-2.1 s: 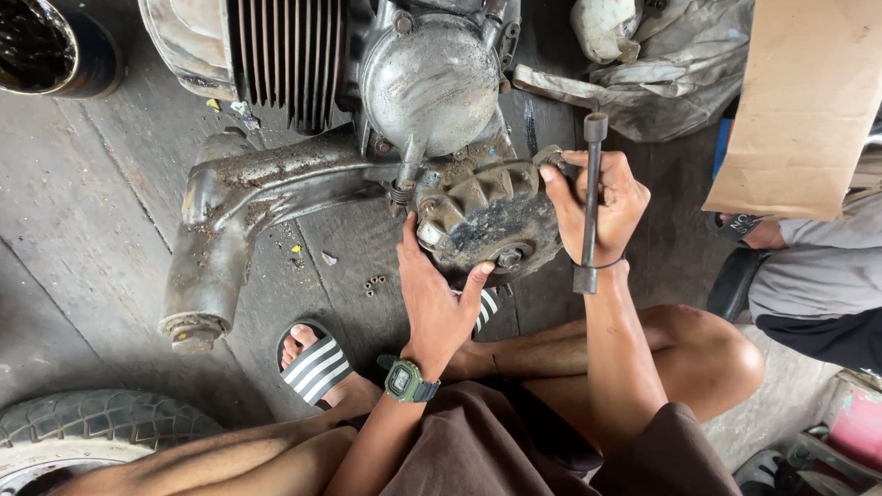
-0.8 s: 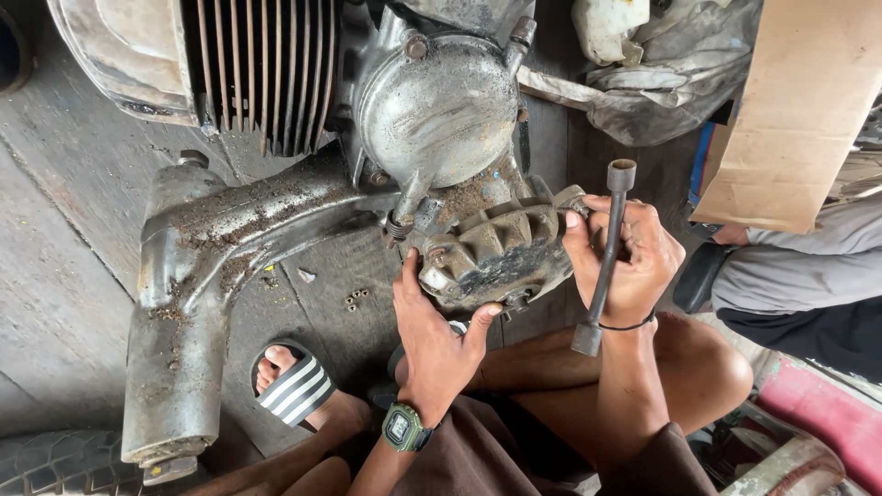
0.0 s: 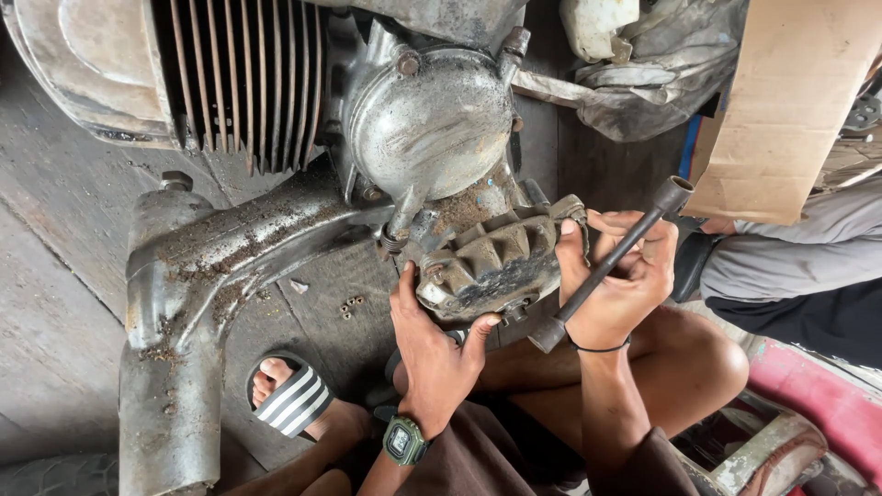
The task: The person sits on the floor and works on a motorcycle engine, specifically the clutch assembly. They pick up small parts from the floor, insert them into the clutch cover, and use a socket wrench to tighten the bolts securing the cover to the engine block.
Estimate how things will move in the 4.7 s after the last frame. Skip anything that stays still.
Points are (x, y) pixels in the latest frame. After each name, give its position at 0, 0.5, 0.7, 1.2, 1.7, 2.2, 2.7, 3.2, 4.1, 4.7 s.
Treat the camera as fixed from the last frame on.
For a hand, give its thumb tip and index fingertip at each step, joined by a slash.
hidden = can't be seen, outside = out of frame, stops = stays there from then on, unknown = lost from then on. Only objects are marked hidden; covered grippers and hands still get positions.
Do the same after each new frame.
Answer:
Y-shaped socket wrench: (609, 262) (612, 269) (605, 268) (649, 313) (641, 322) (662, 331) (657, 303) (652, 283) (612, 274) (619, 277)
round finned metal cover: (492, 266) (497, 264) (495, 266) (502, 274) (501, 269) (500, 272) (502, 269) (505, 268) (515, 270) (541, 299)
left hand: (499, 316)/(407, 269) (498, 316)/(406, 269) (498, 316)/(407, 269) (504, 325)/(410, 270) (503, 325)/(411, 270) (499, 329)/(412, 275) (499, 326)/(413, 272) (504, 325)/(416, 268) (492, 311)/(412, 270) (585, 259)/(601, 239)
right hand: (570, 228)/(615, 221) (574, 237)/(618, 232) (568, 236)/(611, 232) (619, 272)/(622, 265) (609, 274)/(604, 335) (642, 305)/(651, 273) (610, 263)/(610, 293) (643, 273)/(620, 242) (588, 240)/(618, 237) (605, 249)/(624, 246)

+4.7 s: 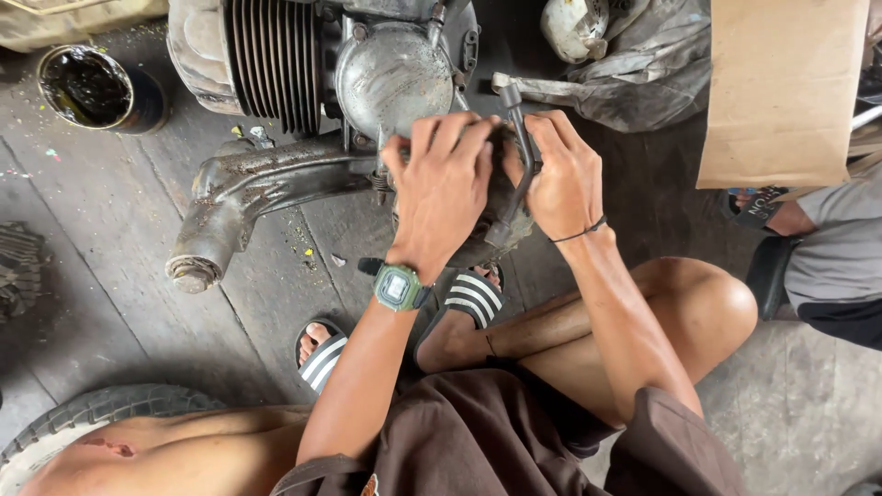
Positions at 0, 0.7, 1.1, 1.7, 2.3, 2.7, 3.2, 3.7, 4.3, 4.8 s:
Y-shaped socket wrench: (529, 164) (547, 156) (553, 150) (548, 148) stops
left hand: (486, 144)/(495, 127) (495, 139)/(499, 130) (497, 143)/(502, 139) (484, 139)/(505, 120) (487, 137)/(506, 132) (486, 137)/(507, 134) (479, 145)/(500, 122) (472, 142)/(500, 118) (472, 143)/(505, 121) (474, 150)/(495, 145)
right hand: (512, 143)/(515, 130) (520, 139)/(527, 119) (524, 127)/(531, 118) (515, 133)/(526, 117) (519, 117)/(522, 122) (519, 125)/(534, 120) (515, 134)/(530, 111) (516, 132)/(532, 109) (513, 135)/(528, 114) (512, 132)/(531, 107)

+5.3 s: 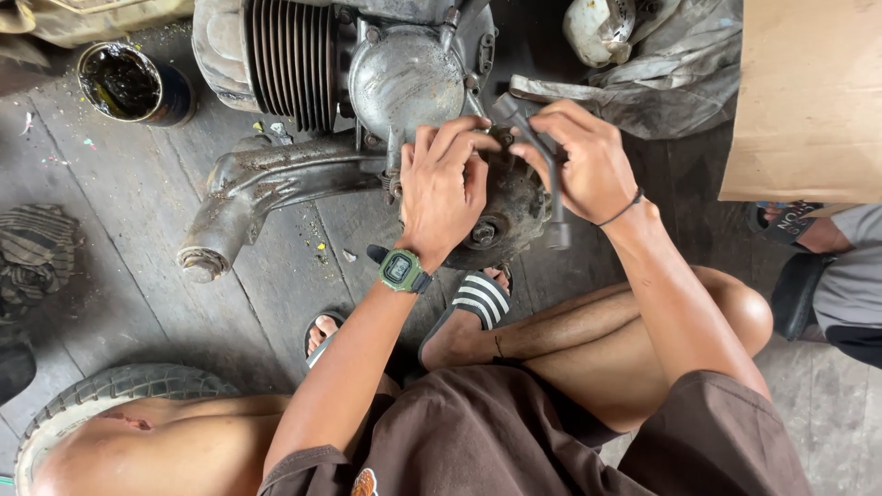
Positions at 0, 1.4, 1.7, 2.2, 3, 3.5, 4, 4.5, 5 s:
Y-shaped socket wrench: (551, 161) (565, 166) (640, 172) (577, 212) (568, 180) (544, 164) (551, 170) (552, 175) (555, 168)
left hand: (468, 148)/(498, 133) (478, 168)/(493, 122) (490, 159)/(505, 131) (496, 162)/(504, 145) (489, 166)/(496, 134) (497, 176)/(495, 126) (492, 172)/(497, 141) (497, 164)/(499, 138) (496, 162)/(501, 138)
right hand: (517, 138)/(524, 132) (538, 164)/(538, 145) (603, 163)/(617, 131) (558, 203)/(564, 205) (535, 175)/(527, 198) (518, 166)/(530, 187) (538, 169)/(556, 169) (519, 165)/(516, 202) (515, 161)/(514, 183)

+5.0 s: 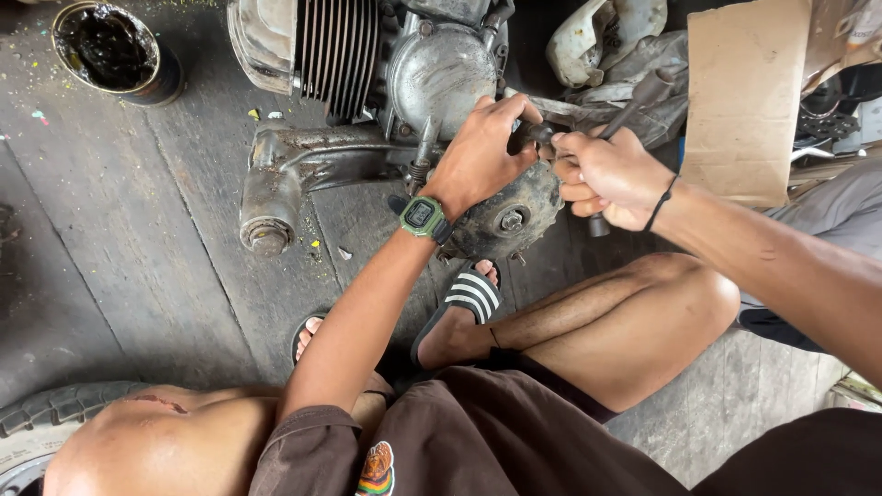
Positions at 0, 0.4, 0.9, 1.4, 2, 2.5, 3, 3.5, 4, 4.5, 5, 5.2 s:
Y-shaped socket wrench: (593, 147) (600, 147) (595, 151) (589, 177) (574, 188) (565, 184) (558, 173) (601, 188) (582, 184) (614, 223) (639, 201) (649, 183)
left hand: (526, 147)/(535, 125) (523, 154)/(532, 132) (523, 151)/(534, 130) (521, 155)/(526, 112) (497, 130)/(497, 95) (494, 134)/(495, 95) (493, 133)/(498, 96) (491, 150)/(520, 118) (512, 136)/(511, 127) (507, 139)/(507, 125) (526, 134)/(526, 128) (533, 130)/(514, 133)
right hand: (554, 142)/(555, 161) (580, 157)/(601, 150) (558, 145)/(547, 167) (582, 164)/(579, 137) (542, 175)/(529, 190) (539, 174)/(522, 191) (553, 172)/(539, 140) (578, 181)/(568, 184) (560, 171)/(554, 176) (596, 207)/(579, 210) (618, 177)/(596, 176) (625, 164)/(610, 161)

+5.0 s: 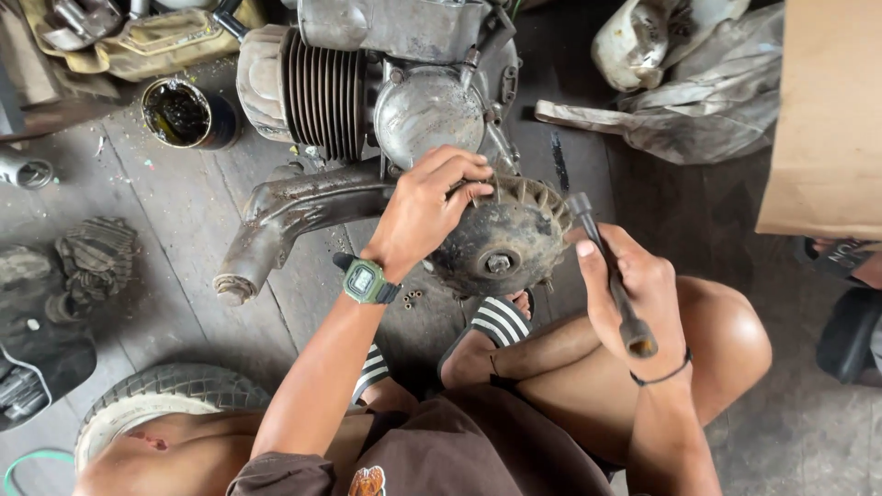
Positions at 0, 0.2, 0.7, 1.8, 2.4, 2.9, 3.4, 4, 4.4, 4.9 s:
Y-shaped socket wrench: (613, 278) (631, 257) (651, 236) (634, 224) (635, 244) (638, 252) (641, 257) (560, 203) (539, 204) (511, 199)
small metal nut: hidden hidden hidden (487, 166) (490, 169) (489, 162) (495, 175) (475, 174) (469, 178) (437, 195)
left hand: (491, 183)/(490, 177) (503, 175)/(479, 180) (492, 174)/(484, 161) (501, 180)/(484, 146) (506, 174)/(478, 163) (509, 172)/(483, 154) (505, 184)/(486, 163) (487, 183)/(467, 174) (481, 188)/(461, 174) (445, 194)/(433, 189)
right hand: (589, 247)/(569, 239) (602, 230)/(590, 220) (615, 211)/(608, 201) (617, 220)/(611, 205) (604, 235)/(602, 234) (614, 248)/(614, 226) (656, 220)/(613, 236) (524, 190)/(528, 171) (511, 177)/(508, 164) (481, 166)/(474, 162)

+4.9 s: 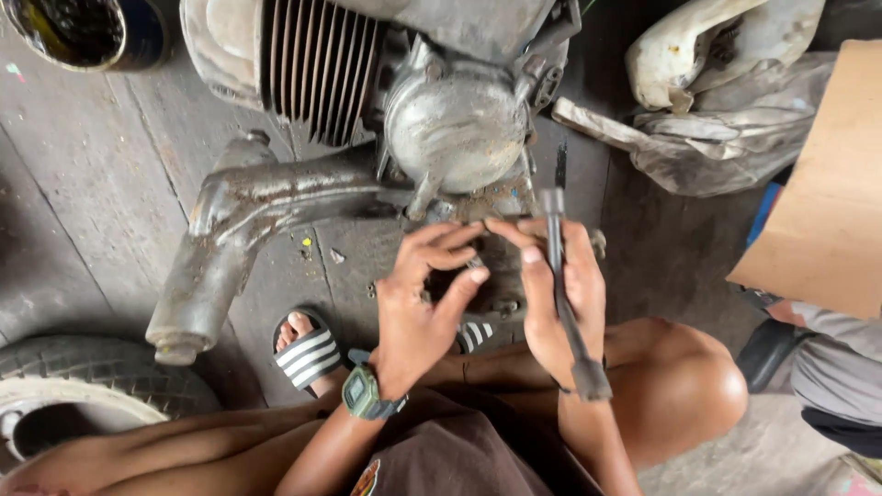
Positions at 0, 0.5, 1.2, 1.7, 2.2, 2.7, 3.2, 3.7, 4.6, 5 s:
Y-shaped socket wrench: (561, 292) (570, 347) (461, 411) (521, 384) (455, 308) (444, 279) (448, 264) (506, 253) (509, 292) (471, 259)
round finned metal cover: (499, 269) (490, 277) (503, 300) (490, 321) (485, 272) (491, 248) (498, 233) (483, 247) (511, 249) (513, 240)
small metal nut: (474, 263) (382, 307) hidden hidden hidden hidden hidden hidden (425, 237) (422, 232)
left hand: (484, 265)/(469, 254) (380, 315)/(381, 302) (400, 305)/(402, 286) (422, 259)/(432, 239) (418, 240)/(426, 221) (415, 222)/(420, 204) (417, 214)/(418, 193) (374, 229)/(376, 209) (433, 246)/(427, 229) (432, 244)/(423, 224)
right hand: (534, 246)/(522, 232) (547, 313)/(561, 300) (444, 387)/(441, 379) (485, 360)/(497, 354) (440, 269)/(445, 266) (437, 225)/(448, 220) (434, 229)/(467, 211) (485, 210)/(502, 200) (498, 247)/(531, 247) (461, 225)/(498, 210)

